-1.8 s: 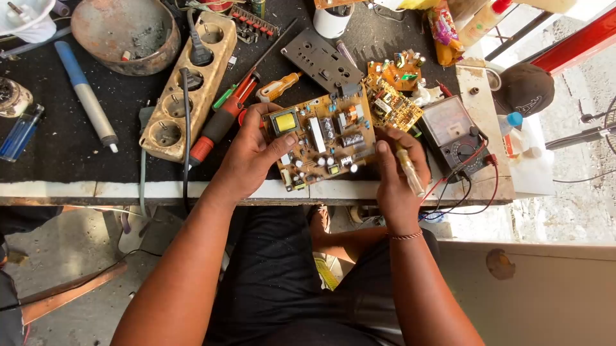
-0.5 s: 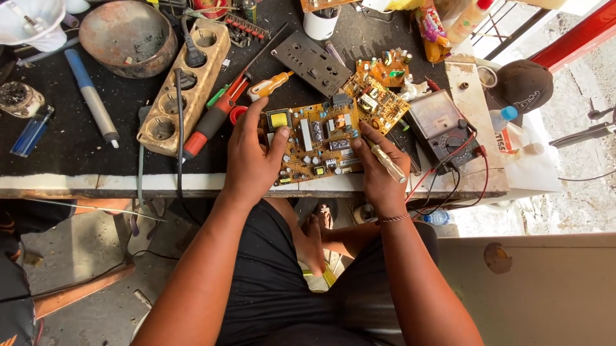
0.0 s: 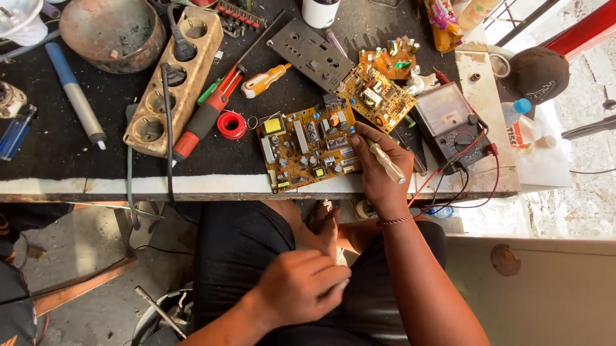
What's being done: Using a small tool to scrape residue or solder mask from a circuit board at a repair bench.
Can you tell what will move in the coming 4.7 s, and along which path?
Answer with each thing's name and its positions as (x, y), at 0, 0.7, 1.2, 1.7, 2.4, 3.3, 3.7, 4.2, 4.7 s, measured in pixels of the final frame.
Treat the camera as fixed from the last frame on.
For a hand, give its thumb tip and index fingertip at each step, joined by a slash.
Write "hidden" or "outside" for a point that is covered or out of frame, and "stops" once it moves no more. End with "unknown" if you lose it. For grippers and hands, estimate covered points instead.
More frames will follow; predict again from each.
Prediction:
large brown circuit board with yellow transformer: (310, 146) (310, 142) (308, 144) (308, 143) (308, 143) (322, 143) (322, 145) (319, 132) (318, 115)
clear-handled tester screwdriver: (383, 160) (383, 158) (380, 159) (381, 158) (382, 157) (409, 163) (408, 162) (407, 156) (412, 149)
left hand: (344, 277)/(345, 279) (344, 197)/(329, 210) (325, 191)/(326, 205) (328, 205)/(337, 213) (362, 274)/(345, 266) (295, 142)/(285, 99) (295, 148)/(290, 122) (293, 160)/(280, 137) (302, 161)/(283, 120)
right hand: (353, 140)/(357, 127) (356, 136)/(357, 124) (355, 135)/(356, 122) (355, 134)/(356, 122) (354, 138)/(357, 125) (376, 133)/(381, 125) (375, 134)/(381, 126) (377, 135)/(395, 110) (362, 142)/(374, 115)

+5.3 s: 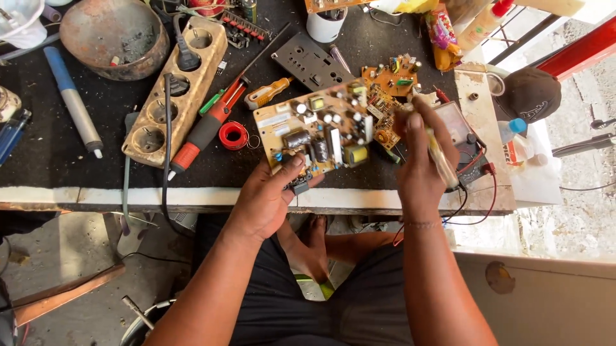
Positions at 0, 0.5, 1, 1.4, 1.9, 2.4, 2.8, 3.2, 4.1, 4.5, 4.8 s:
clear-handled tester screwdriver: (438, 156) (386, 190) (366, 196) (361, 198) (357, 200) stops
left hand: (303, 159)/(307, 145) (307, 157)/(294, 121) (306, 157)/(292, 123) (305, 156)/(292, 122) (306, 156)/(295, 125) (306, 156)/(295, 123) (305, 155)/(294, 123) (306, 155)/(294, 122) (307, 155)/(295, 123) stops
right hand: (406, 119)/(412, 101) (352, 171)/(355, 163) (341, 174)/(343, 170) (339, 174)/(340, 173) (338, 174)/(339, 171) (339, 174)/(340, 172) (337, 173)/(338, 173) (338, 171)/(339, 171) (340, 172)/(341, 172) (339, 172)/(339, 172) (335, 176)/(336, 174)

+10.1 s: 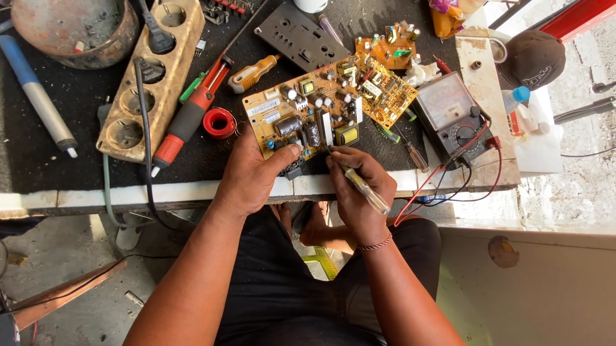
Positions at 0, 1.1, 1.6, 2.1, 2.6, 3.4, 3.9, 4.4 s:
large brown circuit board with yellow transformer: (302, 116) (303, 115) (303, 115) (302, 116) (301, 112) (299, 108) stops
clear-handled tester screwdriver: (361, 185) (359, 189) (362, 185) (371, 180) (363, 180) (353, 173) (364, 179) (372, 184)
left hand: (300, 144)/(287, 112) (298, 145)/(286, 113) (299, 146)/(285, 110) (297, 139)/(288, 107) (281, 129)/(280, 104) (279, 144)/(281, 110) (284, 141)/(281, 108) (272, 148)/(271, 125)
right hand: (333, 158)/(335, 158) (330, 162)/(331, 165) (334, 160)/(336, 159) (332, 162)/(342, 153) (325, 160)/(331, 150) (314, 154)/(317, 141) (335, 160)/(336, 147) (348, 163)/(350, 151)

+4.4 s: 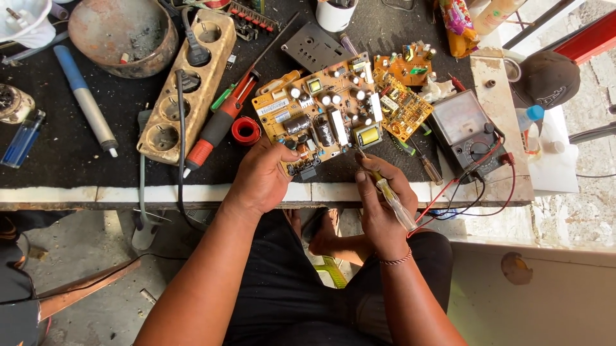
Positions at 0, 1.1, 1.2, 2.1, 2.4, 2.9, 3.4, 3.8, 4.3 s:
large brown circuit board with yellow transformer: (317, 116) (320, 120) (321, 121) (329, 135) (335, 147) (311, 117) stops
clear-handled tester screwdriver: (388, 193) (398, 202) (402, 202) (425, 193) (425, 176) (390, 193) (390, 181) (361, 181) (353, 177)
left hand: (293, 155)/(293, 134) (297, 162)/(298, 133) (297, 162)/(297, 134) (290, 160)/(300, 131) (288, 160)/(303, 136) (287, 151)/(287, 128) (306, 146)/(294, 108) (309, 144)/(298, 109) (309, 141)/(304, 113)
right hand: (365, 172)/(368, 161) (365, 177)/(368, 168) (368, 178)/(371, 169) (390, 176)/(404, 153) (387, 166)/(411, 140) (349, 175)/(375, 165) (352, 164)/(359, 153) (332, 162)/(339, 154) (328, 158)/(331, 151)

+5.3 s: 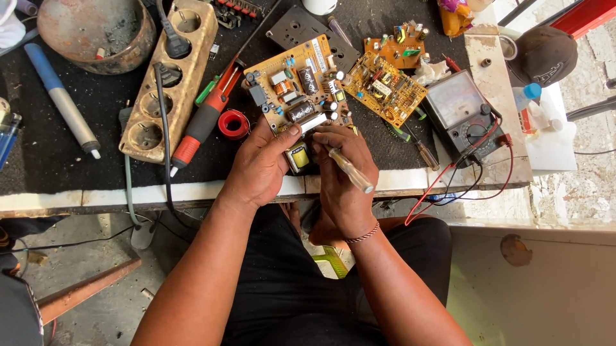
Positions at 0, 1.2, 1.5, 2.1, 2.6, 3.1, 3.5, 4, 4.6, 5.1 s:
clear-handled tester screwdriver: (346, 166) (362, 149) (359, 151) (359, 155) (363, 152) (362, 154) (361, 155) (366, 150) stops
right hand: (317, 143)/(315, 138) (322, 136)/(324, 131) (318, 138)/(321, 133) (320, 138)/(323, 133) (325, 137)/(328, 132) stops

